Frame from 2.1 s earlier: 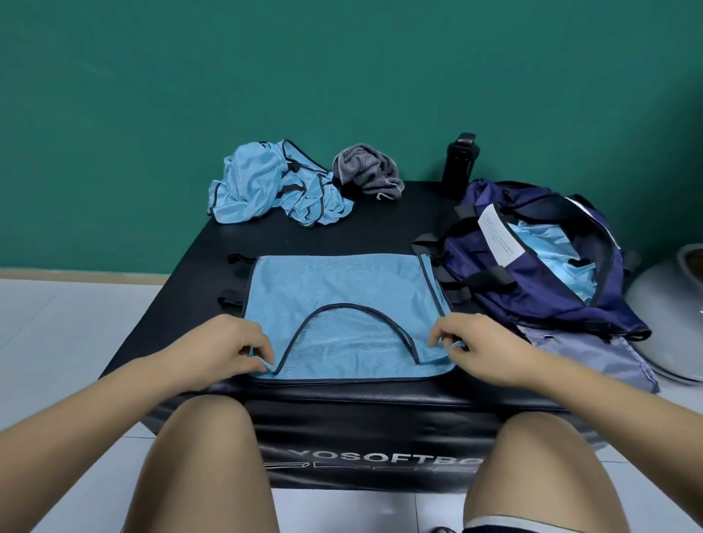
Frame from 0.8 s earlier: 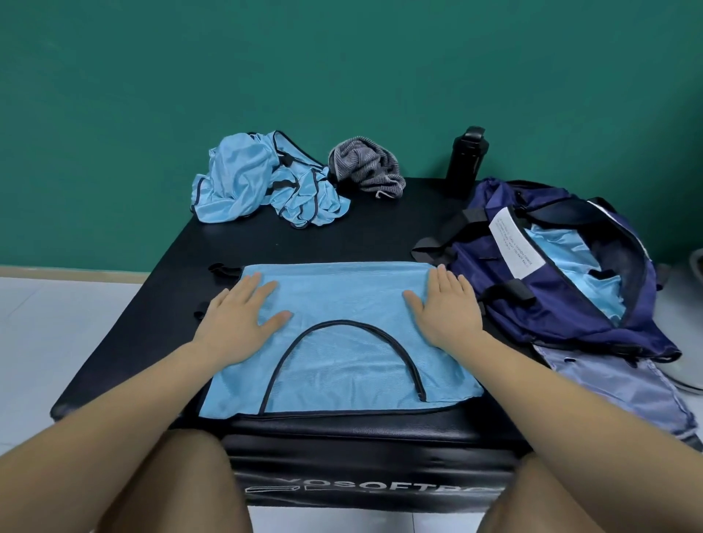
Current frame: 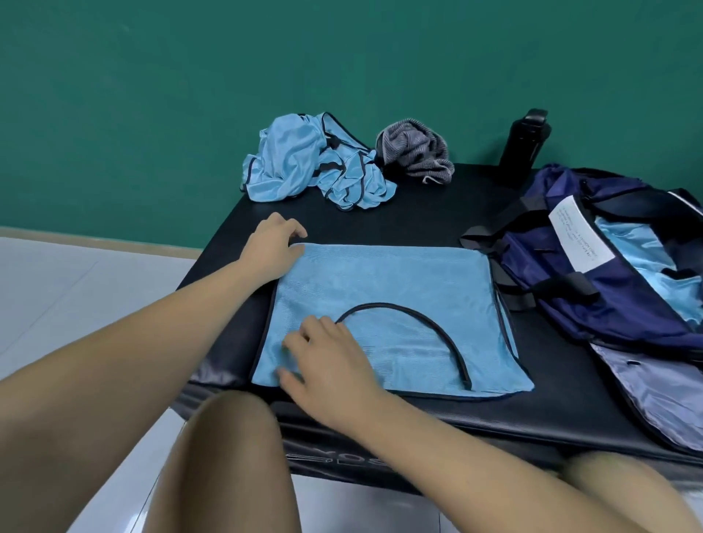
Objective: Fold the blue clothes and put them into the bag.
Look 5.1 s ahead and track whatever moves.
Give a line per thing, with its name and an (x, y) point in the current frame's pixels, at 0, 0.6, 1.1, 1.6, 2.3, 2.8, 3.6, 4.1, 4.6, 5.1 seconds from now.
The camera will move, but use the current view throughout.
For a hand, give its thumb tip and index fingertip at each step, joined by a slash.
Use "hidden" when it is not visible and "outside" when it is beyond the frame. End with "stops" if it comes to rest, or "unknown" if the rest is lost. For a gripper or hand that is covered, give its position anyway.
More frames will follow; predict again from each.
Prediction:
light blue sports bib with black trim: (387, 319) (391, 319) (391, 314) (373, 308) (347, 303) (368, 292) (388, 316) (398, 314) (381, 305) (386, 318)
left hand: (300, 249)/(302, 238) (297, 251)/(294, 245) (288, 238)/(287, 238) (271, 239)/(270, 237) (251, 225)/(248, 225) (309, 190)/(302, 185) (406, 229)/(401, 228) (384, 189)/(384, 186) (364, 279)/(365, 267) (365, 283)/(364, 267)
right hand: (283, 366)/(298, 352) (276, 372)/(268, 350) (266, 385)/(273, 367) (271, 372)/(263, 370) (248, 357)/(240, 330) (316, 329)/(324, 290) (448, 361)/(439, 350) (459, 347)/(467, 354) (368, 318)/(376, 290) (412, 286)/(439, 262)

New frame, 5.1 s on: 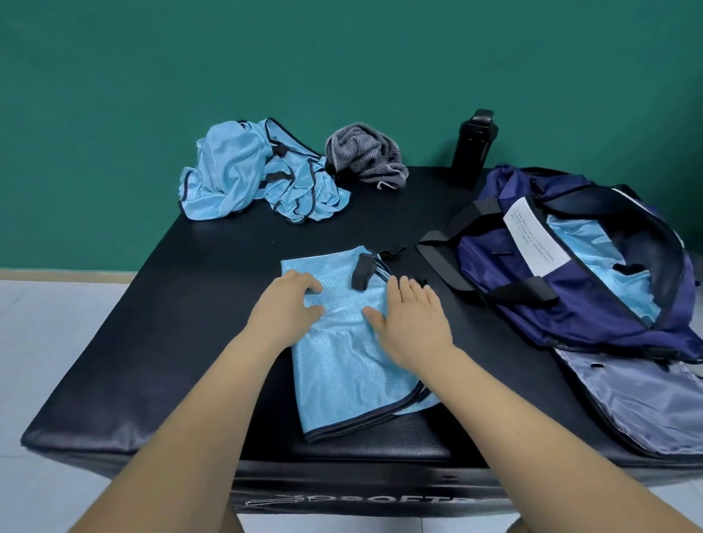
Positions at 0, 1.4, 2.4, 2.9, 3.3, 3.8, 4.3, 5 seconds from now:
light blue sports bib with black trim: (346, 341) (353, 343) (346, 327) (346, 313) (361, 376) (342, 373) (343, 369) (347, 375)
left hand: (321, 304)/(319, 287) (336, 319)/(337, 301) (352, 420)/(348, 405) (336, 366)/(329, 365) (320, 348)/(318, 353) (301, 344)/(299, 345) (290, 337)/(276, 352) (325, 372)/(320, 351)
right hand: (371, 304)/(398, 275) (382, 316)/(375, 298) (366, 428)/(363, 367) (406, 360)/(395, 346) (397, 335)/(400, 334) (384, 338)/(382, 305) (385, 313)/(398, 327) (375, 379)/(392, 365)

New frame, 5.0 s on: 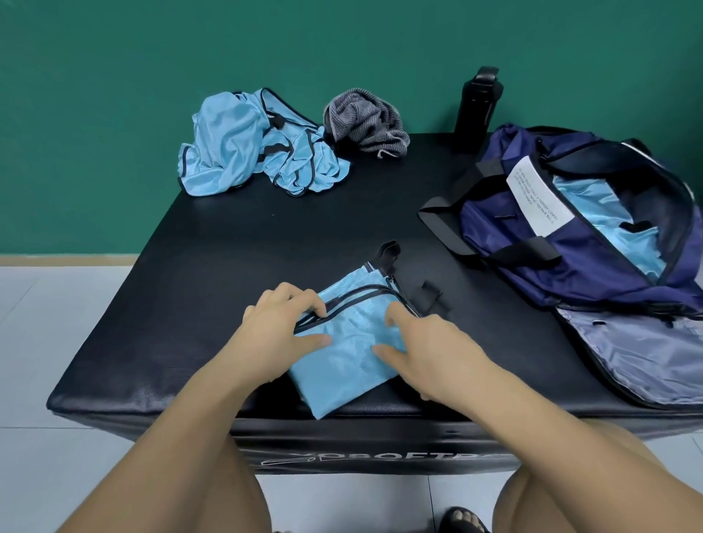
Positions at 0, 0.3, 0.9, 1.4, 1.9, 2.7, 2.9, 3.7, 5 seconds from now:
light blue sports bib with black trim: (349, 339) (356, 334) (354, 321) (352, 319) (353, 306) (359, 310) (358, 311) (357, 311) (540, 216)
left hand: (328, 336)/(323, 317) (327, 341)/(317, 331) (364, 382)/(356, 362) (344, 384)/(343, 376) (341, 346)/(341, 341) (327, 288)/(323, 305) (315, 281)/(298, 310) (320, 284)/(302, 310) (550, 173)/(540, 163)
right hand: (376, 341)/(394, 328) (401, 318)/(397, 298) (385, 353)/(380, 346) (369, 379)/(372, 354) (380, 358)/(370, 332) (391, 276)/(420, 296) (391, 270)/(418, 294) (401, 280)/(409, 273) (547, 222)/(518, 190)

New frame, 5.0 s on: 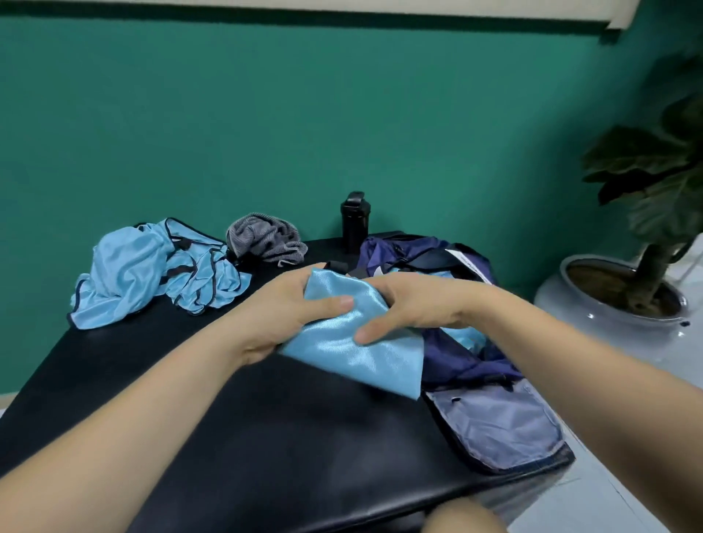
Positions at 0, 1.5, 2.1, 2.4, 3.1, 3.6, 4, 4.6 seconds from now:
light blue sports bib with black trim: (357, 335) (401, 268) (415, 259) (419, 269) (433, 273) (417, 263) (429, 269) (434, 271)
navy purple duffel bag: (445, 330) (423, 315) (424, 313) (425, 316) (434, 322) (439, 320) (446, 319) (447, 318)
left hand: (352, 305)/(353, 294) (383, 244)/(376, 242) (390, 238)/(383, 238) (398, 237)/(391, 237) (423, 262)/(422, 261) (405, 287)/(423, 255) (411, 275)/(413, 259) (417, 276)/(417, 271)
right hand: (361, 340)/(342, 315) (437, 269)/(409, 247) (400, 284)/(394, 269) (396, 291)/(388, 271) (456, 295)/(451, 265) (473, 256)/(469, 244) (478, 241)/(485, 241) (484, 245)/(492, 247)

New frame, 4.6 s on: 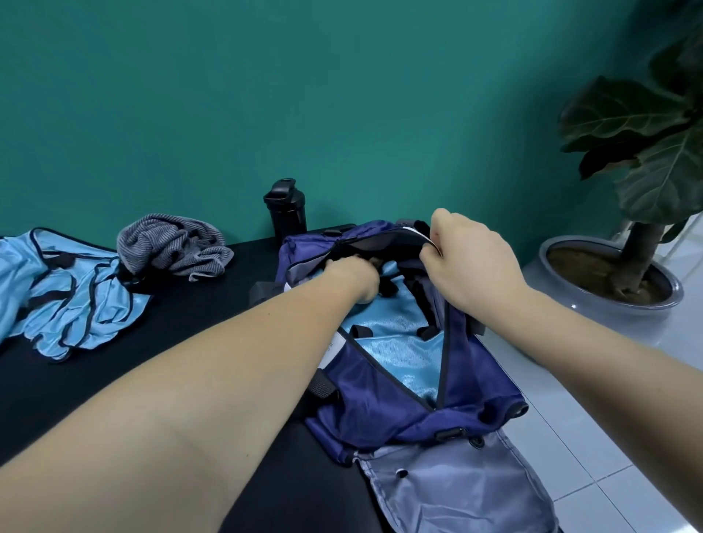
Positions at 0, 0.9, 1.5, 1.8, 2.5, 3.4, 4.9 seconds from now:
light blue sports bib with black trim: (384, 275) (359, 276) stops
light blue sports bib with black trim: (83, 308) (83, 308) (81, 300) (71, 308) (59, 400) (115, 425) (111, 494)
light blue sports bib with black trim: (15, 280) (15, 280) (15, 280) (15, 280) (15, 280) (15, 280) outside
navy purple duffel bag: (395, 343) (384, 330) stops
left hand: (360, 284)/(363, 276) (121, 373)/(138, 357) (74, 355)/(79, 348) (74, 357)/(77, 361) outside (86, 439)/(97, 403) (79, 319)/(72, 313)
right hand: (434, 243)/(445, 246) (187, 387)/(194, 371) (149, 459)/(166, 417) (152, 458)/(167, 420) (134, 420)/(140, 415) (101, 447)/(127, 414) (132, 493)/(99, 476)

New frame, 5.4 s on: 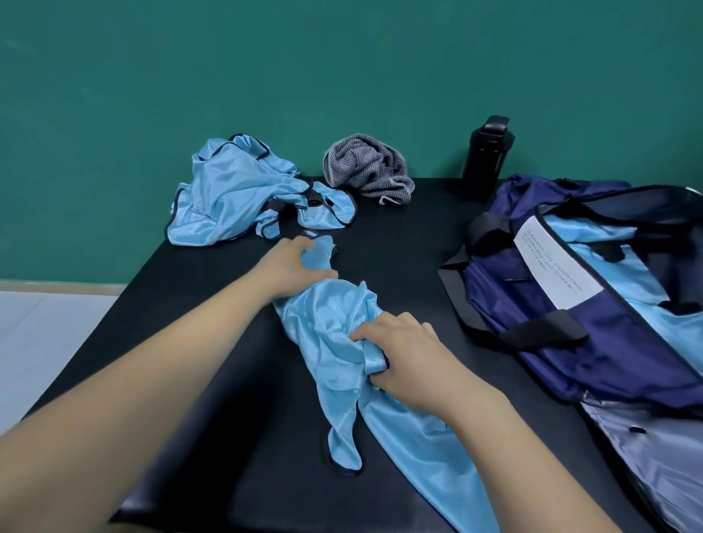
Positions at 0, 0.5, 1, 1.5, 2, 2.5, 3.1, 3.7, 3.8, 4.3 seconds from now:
light blue sports bib with black trim: (362, 363) (373, 434) (361, 426) (357, 422) (330, 437) outside hidden hidden hidden hidden
left hand: (338, 276)/(314, 245) (276, 376)/(262, 334) (249, 321)/(221, 311) (263, 289)/(257, 294) (192, 198)/(201, 203) unknown
right hand: (373, 369)/(347, 337) (408, 381)/(415, 362) (436, 354)/(428, 350) (405, 358)/(417, 349) (410, 353)/(415, 351) (498, 465)/(501, 475) unknown

